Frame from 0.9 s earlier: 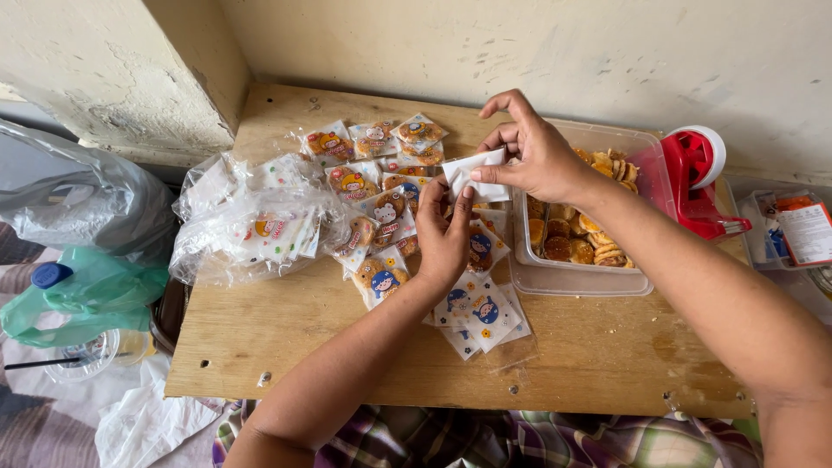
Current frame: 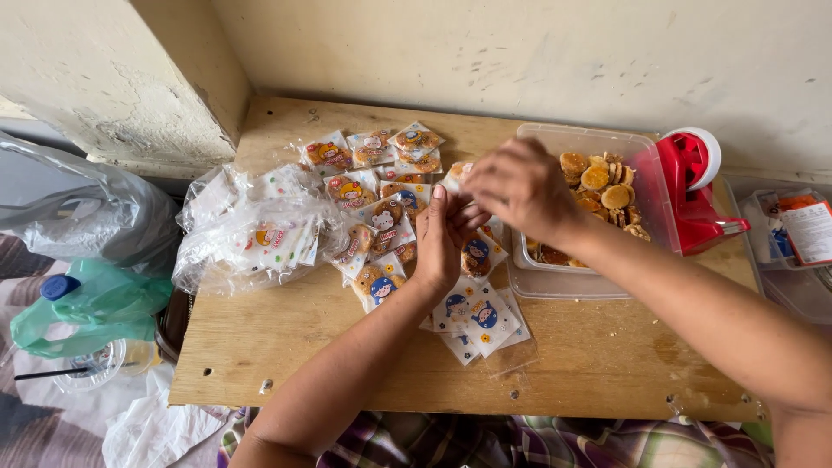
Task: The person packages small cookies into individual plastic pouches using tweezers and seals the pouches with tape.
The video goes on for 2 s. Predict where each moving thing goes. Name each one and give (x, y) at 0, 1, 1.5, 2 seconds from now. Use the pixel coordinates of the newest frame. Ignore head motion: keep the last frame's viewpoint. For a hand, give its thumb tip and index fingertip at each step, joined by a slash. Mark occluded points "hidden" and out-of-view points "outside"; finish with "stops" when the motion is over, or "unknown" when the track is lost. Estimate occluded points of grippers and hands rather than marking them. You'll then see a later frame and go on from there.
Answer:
small printed plastic pouch with cookie: (459, 182) (479, 191) (453, 208) (470, 184)
left hand: (439, 189)/(473, 188) (420, 188)/(413, 161) (447, 204)/(443, 173) (414, 197)/(412, 168)
right hand: (473, 188)/(473, 186) (480, 184)/(489, 182) (464, 208)/(453, 193) (484, 285)/(490, 262)

